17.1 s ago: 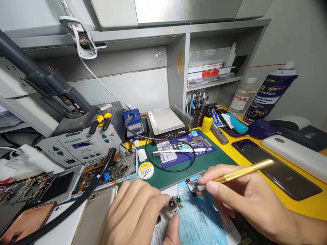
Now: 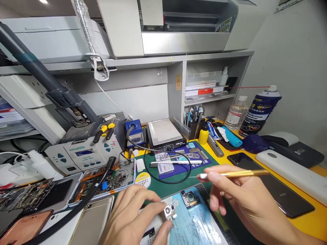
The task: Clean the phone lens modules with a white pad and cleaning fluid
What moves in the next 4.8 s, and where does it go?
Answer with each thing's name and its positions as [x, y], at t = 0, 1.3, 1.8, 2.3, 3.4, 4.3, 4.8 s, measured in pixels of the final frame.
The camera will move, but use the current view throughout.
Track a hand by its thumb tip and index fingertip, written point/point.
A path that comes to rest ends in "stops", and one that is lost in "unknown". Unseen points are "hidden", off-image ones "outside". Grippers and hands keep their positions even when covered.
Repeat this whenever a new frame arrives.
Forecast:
gold-handled craft knife: [234, 174] [228, 188] [256, 161] [240, 148] [229, 143] hidden hidden
small silver phone lens module: [170, 210] [189, 196] [166, 216] stops
left hand: [159, 218]/[167, 210] [181, 203]/[190, 198] [153, 235]/outside unknown
right hand: [207, 174]/[201, 174] [202, 199]/[202, 197] [221, 163]/[218, 175] [218, 143]/[212, 142] [211, 143]/[208, 142] [189, 109]/[190, 107] [188, 114]/[189, 113]

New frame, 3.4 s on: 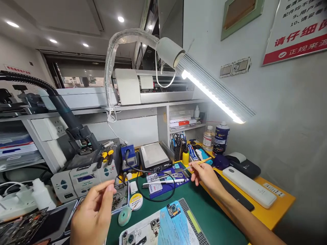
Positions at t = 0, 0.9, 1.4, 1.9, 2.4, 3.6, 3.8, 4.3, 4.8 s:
left hand: [112, 187]/[112, 183] [113, 194]/[106, 216] [115, 197]/[108, 220] [116, 196]/[109, 218] [117, 198]/[110, 219] [121, 195]/[124, 193] [122, 195]/[125, 192] [122, 196]/[124, 194] [120, 195]/[123, 195]
right hand: [188, 163]/[186, 163] [172, 137]/[173, 135] [171, 141]/[173, 139] [172, 137]/[173, 135] [177, 133]/[178, 132] [176, 175]/[174, 173] unknown

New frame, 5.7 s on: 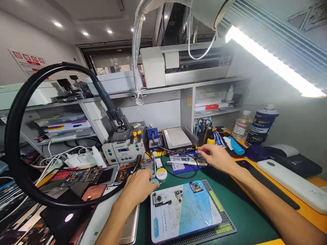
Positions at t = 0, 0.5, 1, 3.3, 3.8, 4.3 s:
small mint-green round spool: [155, 182] [153, 182] hidden [163, 175] stops
left hand: [155, 182]/[150, 178] [152, 183]/[148, 177] [149, 182]/[146, 176] [163, 176]/[162, 170] stops

